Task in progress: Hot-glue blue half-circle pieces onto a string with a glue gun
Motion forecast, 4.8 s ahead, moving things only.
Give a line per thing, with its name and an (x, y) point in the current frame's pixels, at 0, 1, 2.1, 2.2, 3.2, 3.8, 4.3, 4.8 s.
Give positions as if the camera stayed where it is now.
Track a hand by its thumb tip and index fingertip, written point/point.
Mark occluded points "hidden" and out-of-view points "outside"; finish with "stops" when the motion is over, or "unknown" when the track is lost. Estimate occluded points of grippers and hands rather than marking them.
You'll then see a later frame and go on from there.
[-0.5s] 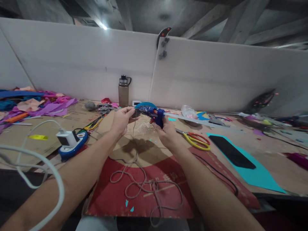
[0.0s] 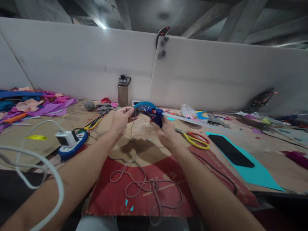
blue hot glue gun: (154, 114) (156, 113) (158, 116) (156, 120) (148, 126) stops
blue half-circle piece with grey base: (143, 105) (141, 103) (139, 101) (140, 102) (144, 105) (147, 106) stops
left hand: (135, 108)/(136, 110) (132, 106)/(133, 107) (130, 106)/(130, 106) (131, 106)/(130, 106) (134, 108)/(134, 108) (137, 109)/(137, 110) (137, 109)/(138, 109) (146, 116)/(142, 113)
right hand: (152, 122)/(151, 116) (153, 121)/(152, 114) (154, 123)/(155, 121) (153, 126)/(155, 126) (142, 114)/(142, 114) (148, 110)/(148, 112) (147, 111)/(146, 112) (147, 112)/(146, 114)

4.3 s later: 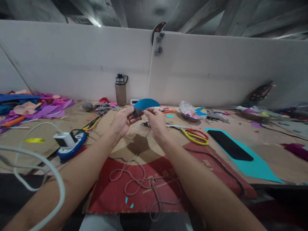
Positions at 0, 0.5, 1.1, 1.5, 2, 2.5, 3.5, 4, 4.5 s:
blue half-circle piece with grey base: (145, 105) (146, 105) (137, 107) (137, 108) (136, 106) (135, 105) (136, 104) (125, 101) (118, 100)
left hand: (134, 108)/(136, 108) (144, 114)/(140, 111) (142, 115)/(139, 119) (143, 117)/(143, 117) (140, 113)/(138, 114) (137, 111)/(136, 112) (138, 111)/(138, 112) (128, 107)/(127, 108) (121, 106)/(121, 106)
right hand: (145, 110)/(144, 110) (145, 111)/(143, 112) (143, 115)/(143, 115) (145, 114)/(147, 114) (145, 114)/(148, 112) (145, 112)/(144, 113) (143, 114)/(141, 115) (141, 118)/(140, 119) (144, 119)/(146, 121)

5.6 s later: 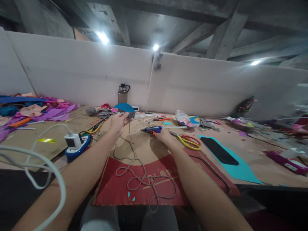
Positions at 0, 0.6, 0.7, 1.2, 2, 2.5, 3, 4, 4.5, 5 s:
blue hot glue gun: (154, 130) (155, 117) (154, 117) (153, 118) (153, 119) (152, 119) (154, 118) (153, 125) (147, 128) (147, 128)
blue half-circle piece with grey base: (126, 108) (129, 109) (130, 109) (132, 108) (132, 108) (133, 108) (132, 108) (131, 108) (135, 110) (136, 111)
left hand: (129, 113)/(128, 114) (132, 115)/(131, 116) (133, 115)/(132, 116) (136, 115)/(134, 116) (135, 114)/(134, 116) (135, 114)/(134, 115) (135, 114)/(134, 114) (133, 114)/(133, 115) (135, 116)/(135, 116) (139, 117)/(136, 118)
right hand: (156, 135)/(155, 134) (151, 125)/(151, 120) (150, 126)/(149, 121) (149, 126)/(149, 122) (150, 126)/(151, 122) (149, 126)/(149, 121) (151, 125)/(151, 120) (152, 129)/(154, 130) (135, 121)/(140, 120) (146, 117)/(146, 119)

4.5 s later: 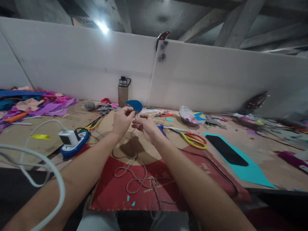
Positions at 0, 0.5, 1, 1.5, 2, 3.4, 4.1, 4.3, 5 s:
blue half-circle piece with grey base: (136, 105) (137, 106) (137, 107) (138, 107) (138, 107) (147, 107) (132, 99) (131, 99) (135, 100)
left hand: (135, 111)/(135, 112) (140, 112)/(137, 113) (139, 114)/(137, 113) (139, 114)/(138, 113) (139, 115)/(139, 113) (140, 113)/(139, 114) (125, 105)/(123, 107) (125, 105)/(123, 107) (128, 106)/(127, 106)
right hand: (136, 117)/(141, 115) (148, 113)/(148, 115) (149, 112)/(147, 113) (149, 113)/(147, 114) (148, 114)/(149, 117) (146, 116)/(147, 116) (137, 126)/(140, 129) (143, 121)/(146, 124) (146, 120)/(147, 122)

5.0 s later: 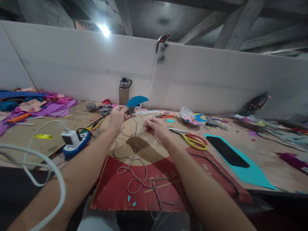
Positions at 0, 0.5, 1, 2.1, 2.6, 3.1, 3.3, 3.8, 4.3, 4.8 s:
blue hot glue gun: (150, 126) (150, 126) (155, 128) (158, 113) (155, 114) (155, 114) (155, 114) (157, 114) stops
blue half-circle piece with grey base: (136, 101) (138, 103) (142, 104) (142, 104) (143, 105) (143, 105) (143, 104) (142, 103) stops
left hand: (129, 107)/(128, 107) (130, 108)/(130, 109) (133, 108)/(132, 109) (134, 109)/(131, 109) (136, 110)/(134, 111) (135, 110)/(133, 110) (135, 109)/(133, 109) (135, 109)/(132, 108) stops
right hand: (147, 121)/(147, 123) (147, 120)/(151, 125) (157, 134)/(159, 132) (153, 121)/(153, 116) (152, 122)/(152, 115) (152, 122)/(153, 114) (152, 122)/(153, 115) (153, 121)/(154, 114) (154, 120)/(155, 113) (155, 120)/(156, 112)

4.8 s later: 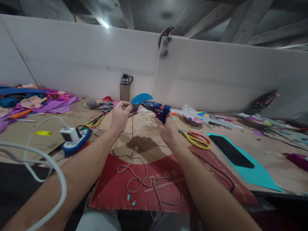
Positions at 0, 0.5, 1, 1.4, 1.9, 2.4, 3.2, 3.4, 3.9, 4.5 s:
blue hot glue gun: (160, 110) (159, 116) (149, 125) stops
blue half-circle piece with grey base: (141, 99) (141, 98) (145, 105) (144, 104) (146, 104) (147, 104) (150, 104) stops
left hand: (133, 105)/(130, 105) (133, 105)/(130, 105) (137, 110)/(137, 108) (136, 109)/(136, 109) (139, 108)/(138, 108) (138, 107)/(137, 108) (140, 108)/(139, 109) (140, 109)/(140, 109) (146, 112)/(141, 110) (142, 108)/(142, 110)
right hand: (156, 118)/(158, 110) (156, 123)/(156, 123) (142, 111)/(145, 111) (142, 112)/(139, 112) (143, 111)/(142, 112) (148, 110)/(147, 112) (150, 109)/(148, 111) stops

